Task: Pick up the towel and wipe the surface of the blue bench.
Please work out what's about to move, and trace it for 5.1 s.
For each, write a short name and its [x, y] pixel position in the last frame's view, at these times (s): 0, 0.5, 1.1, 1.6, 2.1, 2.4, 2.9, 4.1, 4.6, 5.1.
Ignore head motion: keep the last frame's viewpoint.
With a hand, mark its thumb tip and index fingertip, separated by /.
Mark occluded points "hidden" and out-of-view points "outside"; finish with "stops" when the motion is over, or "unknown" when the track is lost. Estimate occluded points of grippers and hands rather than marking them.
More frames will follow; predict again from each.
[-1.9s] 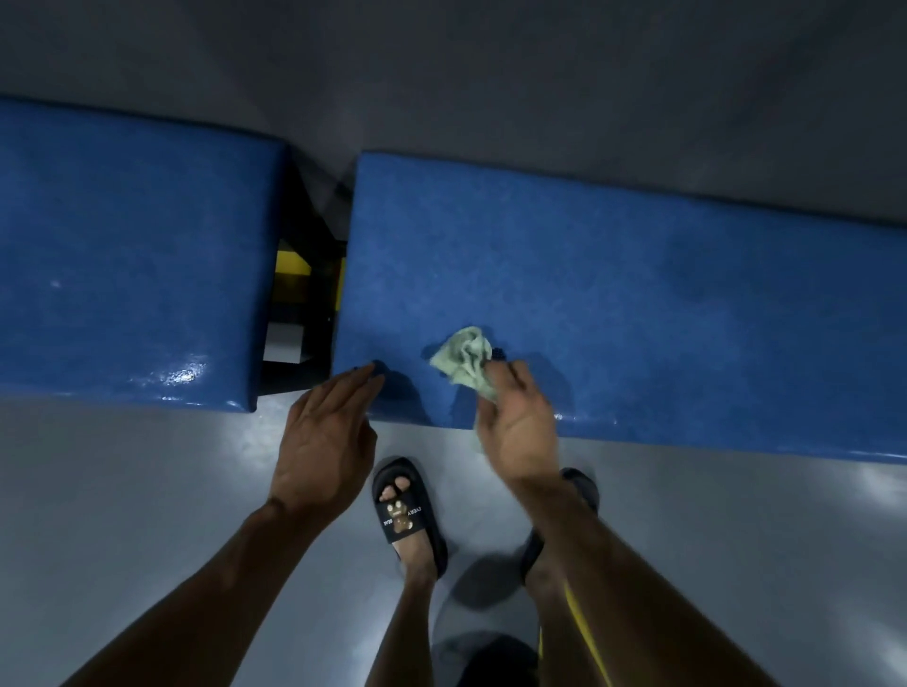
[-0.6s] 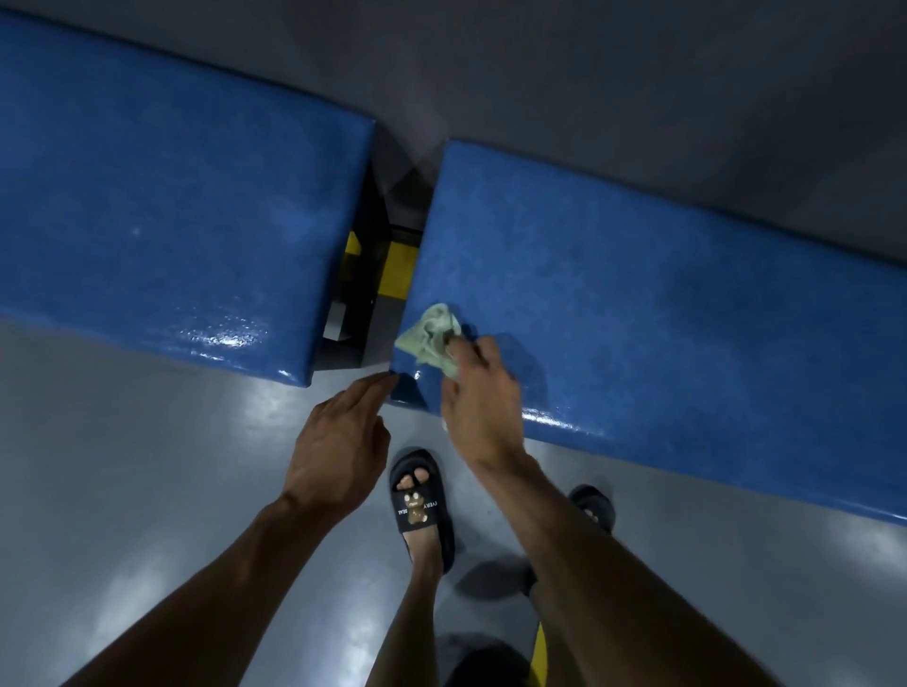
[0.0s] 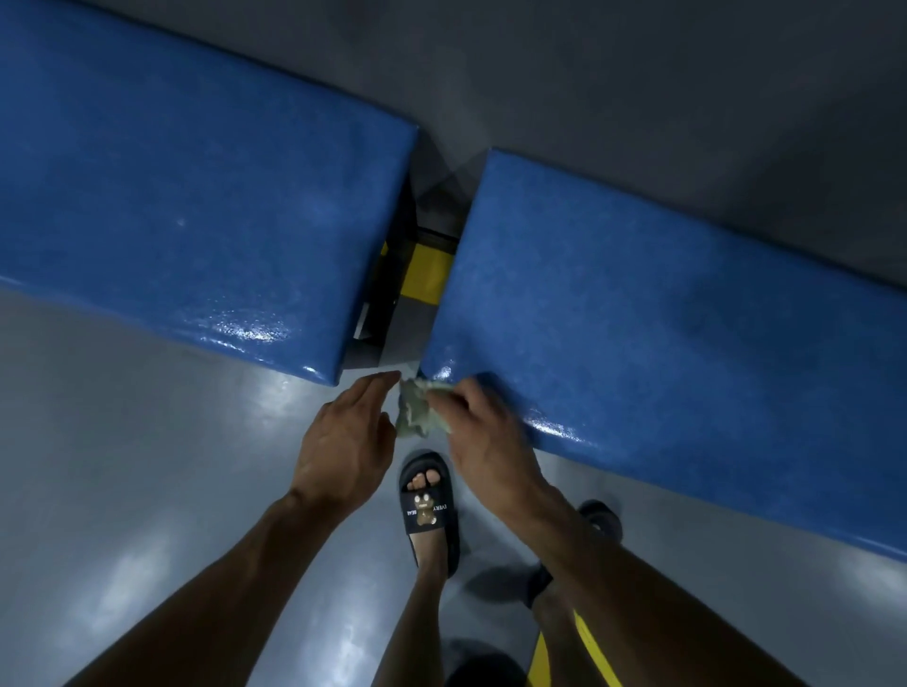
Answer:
light green towel: [417, 407] [413, 353] [494, 364] [640, 306] [701, 270] [493, 255] [463, 291] [723, 237] [499, 197] [641, 286]
left hand: [382, 418]/[394, 372] [355, 412]/[366, 368] [392, 384]/[414, 341] [440, 343]/[450, 297] [454, 321]/[461, 286] [448, 319]/[461, 290] [397, 318]/[424, 293] [449, 262]/[475, 227] [457, 268]/[479, 238] [454, 288]/[476, 241]
right hand: [455, 430]/[434, 397] [446, 377]/[429, 353] [535, 383]/[514, 358] [636, 328]/[649, 315] [719, 279]/[731, 268] [515, 295]/[514, 262] [498, 278]/[476, 275] [717, 227]/[722, 226] [528, 229]/[522, 189] [597, 330]/[611, 314]

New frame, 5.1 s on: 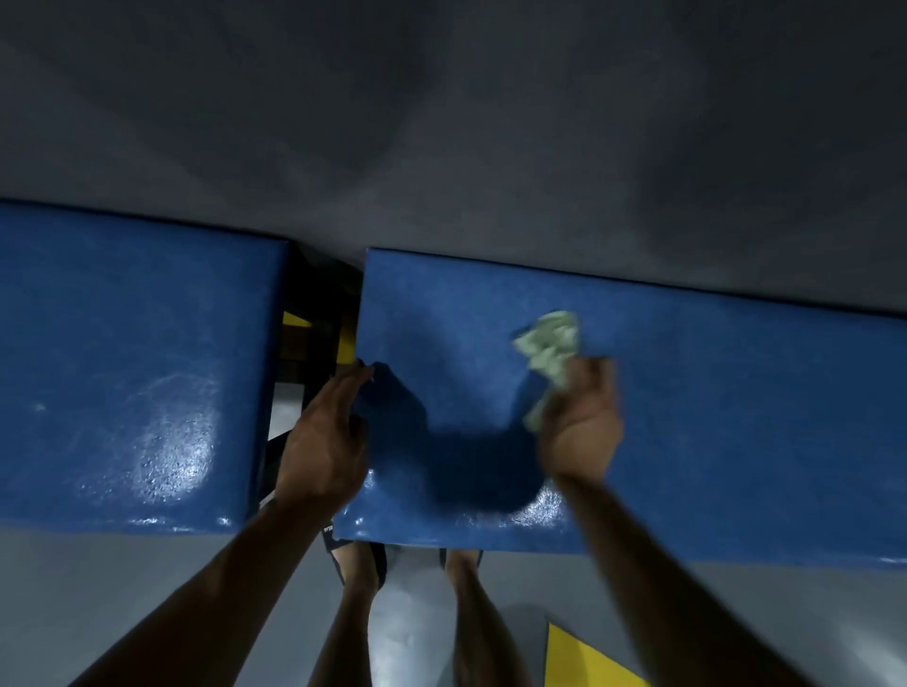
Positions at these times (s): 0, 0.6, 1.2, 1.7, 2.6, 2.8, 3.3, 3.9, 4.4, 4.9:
light green towel: [550, 351] [524, 314] [338, 283] [311, 517] [292, 487] [272, 502] [262, 482] outside [132, 462] [267, 487]
left hand: [348, 416]/[363, 361] [346, 460]/[363, 408] [281, 504]/[297, 445] [197, 575]/[227, 505] outside/[27, 568] outside/[20, 525] outside/[32, 467] outside outside outside
right hand: [516, 403]/[526, 385] [548, 355]/[541, 324] [370, 273]/[358, 265] [340, 525]/[319, 512] [298, 513]/[322, 483] [263, 510]/[277, 491] [243, 494]/[269, 470] outside [103, 503]/[155, 481] [271, 510]/[279, 494]

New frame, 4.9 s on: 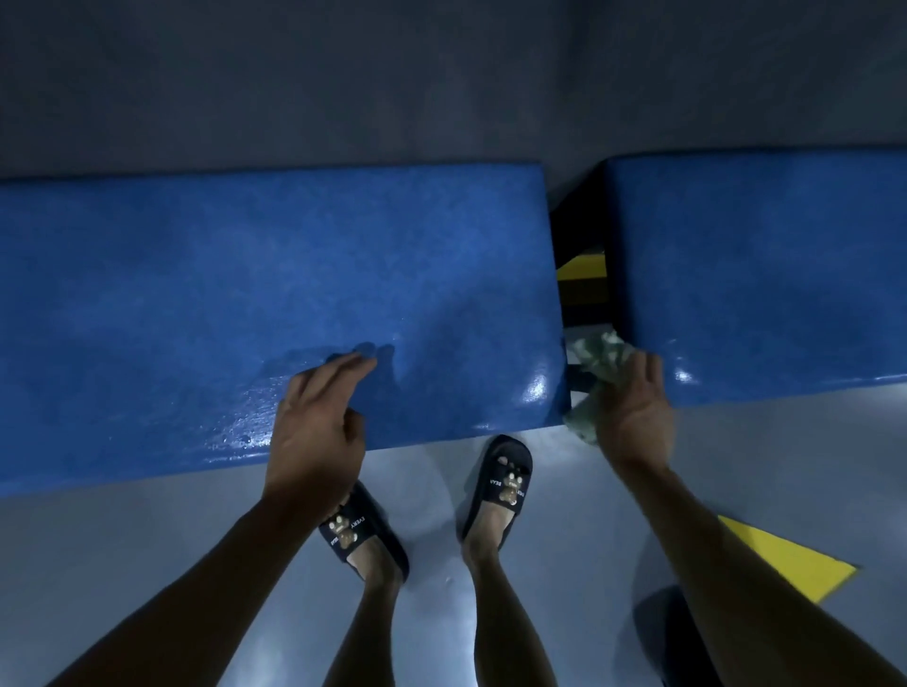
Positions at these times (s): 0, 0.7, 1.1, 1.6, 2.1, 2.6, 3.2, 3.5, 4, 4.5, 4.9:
light green towel: [598, 368] [566, 332] [437, 350] [554, 303] [477, 294] [519, 257] [400, 253] [476, 264] [374, 265] [354, 230] [517, 182]
left hand: [343, 412]/[364, 357] [392, 394]/[401, 334] [407, 417]/[389, 354] [402, 413]/[384, 349] [400, 412]/[382, 354] [373, 380]/[375, 348] [306, 321]/[326, 304] [320, 309]/[339, 278] [318, 310]/[342, 282] stops
right hand: [608, 385]/[615, 369] [585, 342]/[591, 328] [458, 378]/[458, 332] [550, 346]/[556, 318] [479, 342]/[479, 305] [503, 290]/[519, 273] [410, 300]/[412, 259] [490, 255]/[491, 235] [404, 294]/[385, 255] [389, 268]/[375, 237] [539, 181]/[542, 165]

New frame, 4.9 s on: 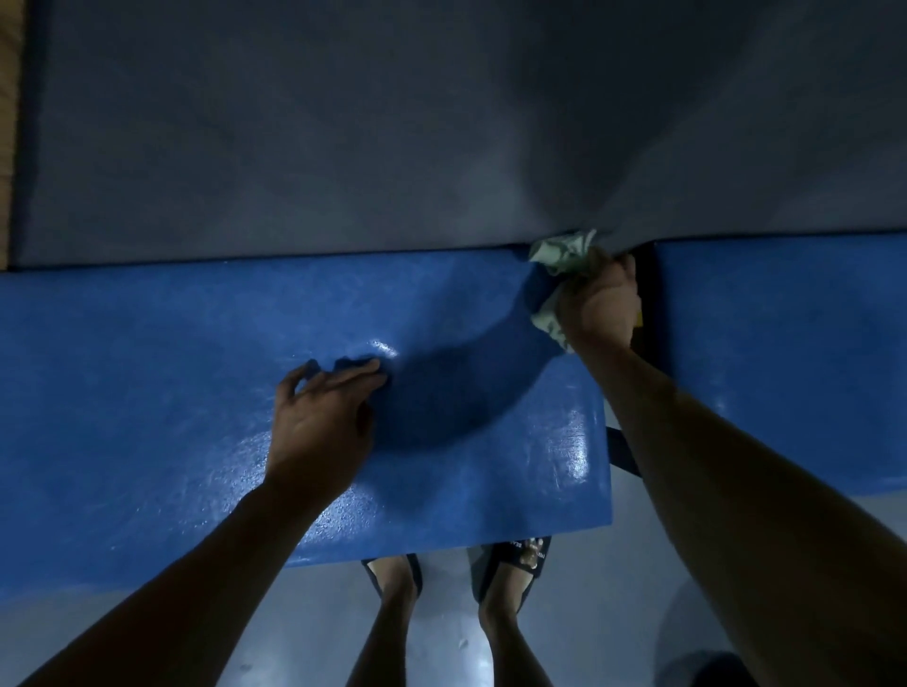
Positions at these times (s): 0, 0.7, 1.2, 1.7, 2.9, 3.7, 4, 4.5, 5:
light green towel: [561, 272] [535, 250] [549, 272] [382, 278] [271, 266] [186, 281] [318, 269] [382, 287] [225, 370]
left hand: [358, 409]/[381, 380] [355, 407]/[381, 378] [353, 409]/[380, 379] [218, 414]/[247, 360] [222, 404]/[247, 368] [125, 402]/[169, 375] [107, 417]/[152, 375] [104, 420]/[154, 377] [132, 427]/[161, 377]
right hand: [586, 275]/[588, 255] [528, 270]/[535, 255] [572, 280]/[568, 254] [407, 292]/[404, 271] [279, 313]/[274, 271] [216, 314]/[207, 288] [330, 296]/[334, 267] [400, 322]/[405, 293] [268, 398]/[246, 357]

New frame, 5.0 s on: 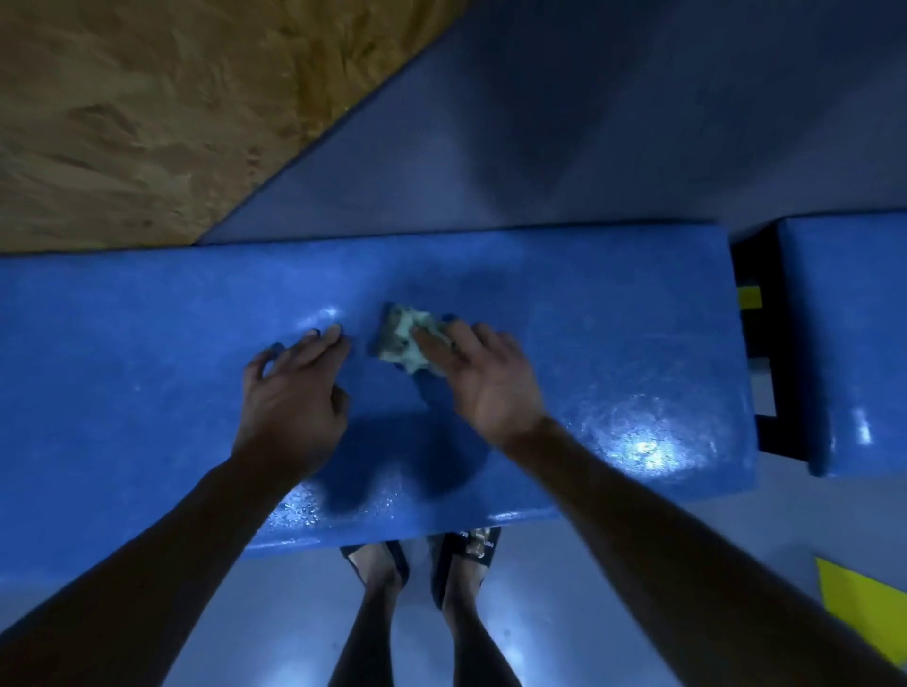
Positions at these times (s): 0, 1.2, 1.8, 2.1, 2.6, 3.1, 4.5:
light green towel: [410, 339] [439, 424] [505, 444] [615, 459] [477, 494] [653, 455] [464, 479]
left hand: [332, 392]/[344, 347] [405, 457]/[425, 400] [418, 474]/[441, 417] [433, 487]/[456, 430] [445, 492]/[464, 441] [368, 515]/[399, 457] [171, 571]/[207, 510]
right hand: [452, 365]/[427, 326] [454, 467]/[447, 427] [525, 502]/[516, 448] [660, 504]/[635, 462] [510, 525]/[486, 482] [654, 484]/[671, 444] [455, 517]/[473, 469]

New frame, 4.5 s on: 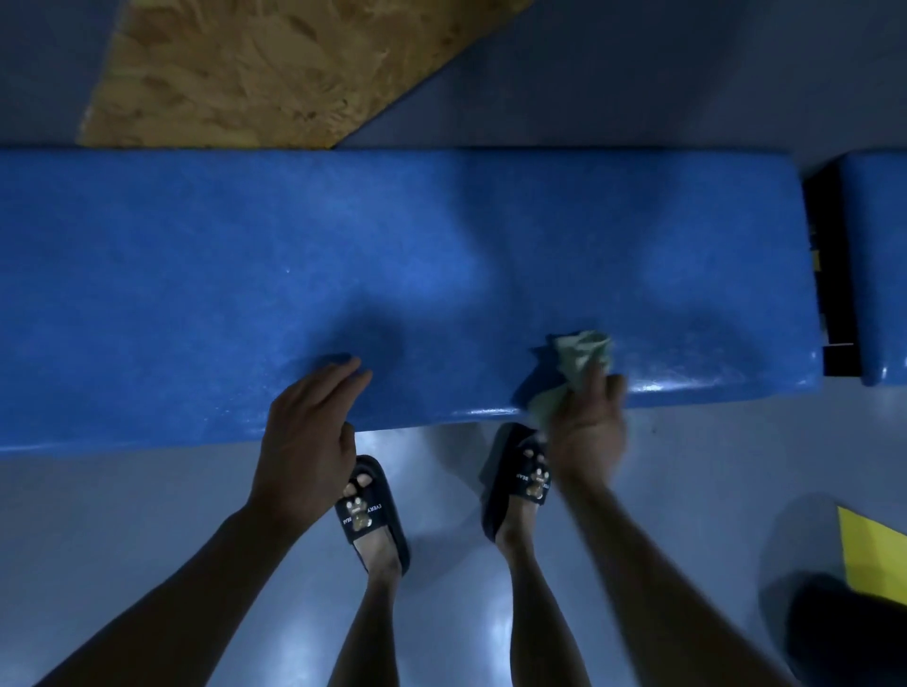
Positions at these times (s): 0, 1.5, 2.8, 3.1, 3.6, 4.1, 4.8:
light green towel: [577, 364] [413, 319] [468, 215] [488, 200] [393, 169] [419, 159] [522, 166]
left hand: [333, 423]/[362, 374] [293, 369]/[328, 317] [335, 305]/[361, 263] [336, 302]/[366, 263] [344, 294]/[366, 272] [339, 312]/[364, 273] [301, 286]/[330, 248]
right hand: [568, 398]/[585, 355] [427, 358]/[427, 325] [472, 269]/[479, 219] [523, 218]/[504, 184] [428, 190]/[402, 169] [433, 198]/[429, 158] [519, 206]/[528, 171]

